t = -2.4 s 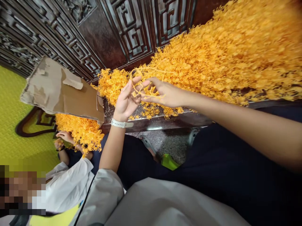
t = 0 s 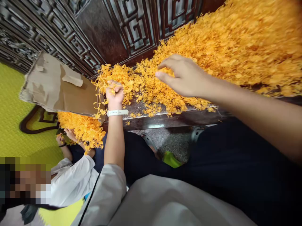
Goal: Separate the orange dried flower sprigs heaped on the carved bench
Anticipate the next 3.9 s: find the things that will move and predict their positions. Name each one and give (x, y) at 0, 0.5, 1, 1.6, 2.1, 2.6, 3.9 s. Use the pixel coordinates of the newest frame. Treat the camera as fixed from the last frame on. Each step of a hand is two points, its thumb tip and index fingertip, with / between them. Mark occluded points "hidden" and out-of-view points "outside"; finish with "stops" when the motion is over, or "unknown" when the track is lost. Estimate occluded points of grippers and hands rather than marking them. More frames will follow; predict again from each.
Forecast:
orange flower sprig: (105, 94) (135, 101) (147, 92) (148, 115) (139, 118) (149, 106) (145, 118)
right hand: (156, 75)/(158, 71) (139, 114)/(138, 101) (140, 96)/(140, 102) (150, 62)/(170, 77) unknown

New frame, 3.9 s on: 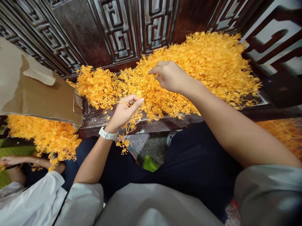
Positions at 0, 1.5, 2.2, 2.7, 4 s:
orange flower sprig: (128, 124) (129, 111) (131, 111) (132, 115) hidden
left hand: (145, 100)/(138, 108) (129, 90)/(127, 90) (128, 85)/(131, 89) (123, 91)/(128, 85) unknown
right hand: (149, 82)/(150, 80) (130, 93)/(137, 95) outside/(217, 20) (142, 111)/(151, 113) (131, 137)/(135, 143)

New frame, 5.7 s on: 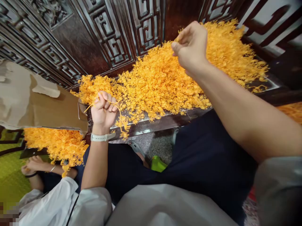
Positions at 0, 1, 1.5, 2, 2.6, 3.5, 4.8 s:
orange flower sprig: (113, 110) (110, 115) (107, 98) (128, 91) (111, 97) (79, 100) (129, 88)
left hand: (102, 88)/(106, 100) (99, 92)/(100, 97) (91, 91)/(95, 94) (122, 90)/(124, 90) (102, 87)/(105, 93) (74, 94)/(79, 96) (116, 75)/(126, 73)

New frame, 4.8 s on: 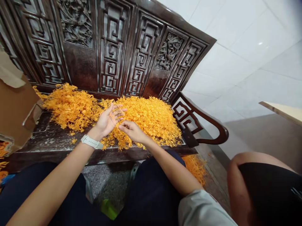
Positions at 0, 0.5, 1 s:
orange flower sprig: (118, 117) (198, 124) (187, 144)
left hand: (112, 103)/(120, 106) (123, 143)/(129, 136) (86, 110)/(79, 107)
right hand: (117, 128)/(122, 130) (207, 140)/(211, 142) (180, 135)/(183, 139)

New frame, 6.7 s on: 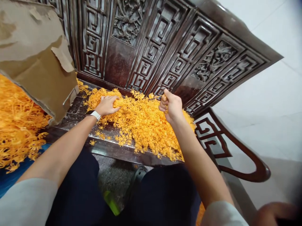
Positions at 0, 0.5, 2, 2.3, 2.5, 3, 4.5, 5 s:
orange flower sprig: (152, 97) (152, 105) (167, 107) (208, 112) (213, 111) (189, 117) (134, 113) (107, 89)
small tangled clump of orange sprigs: (105, 102) (104, 100) (111, 98) (105, 94) (110, 94) (139, 108) stops
left hand: (120, 107)/(119, 100) (117, 106)/(113, 90) (112, 101)/(110, 98) (104, 99)/(98, 95) (115, 106)/(105, 89) (155, 122)/(157, 108) (141, 103)/(136, 104) (115, 87)/(115, 88)
right hand: (165, 86)/(168, 102) (162, 95)/(165, 110) (180, 101)/(181, 116) (208, 89)/(196, 105) (216, 94)/(202, 108) (188, 118)/(188, 118) (135, 119)/(141, 129) (142, 133)/(139, 135)

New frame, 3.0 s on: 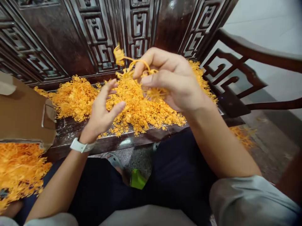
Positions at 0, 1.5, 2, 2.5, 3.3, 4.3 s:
orange flower sprig: (139, 74) (101, 104) (59, 93) (103, 110) (59, 100) (62, 102)
left hand: (123, 102)/(120, 82) (102, 86)/(102, 90) (65, 84)/(68, 85) (107, 96)/(110, 97) (73, 91)/(71, 91) (77, 95)/(73, 92)
right hand: (139, 76)/(139, 76) (105, 110)/(117, 118) (119, 121)/(120, 124) (116, 102)/(119, 108) (124, 111)/(116, 105) (117, 103)/(119, 104)

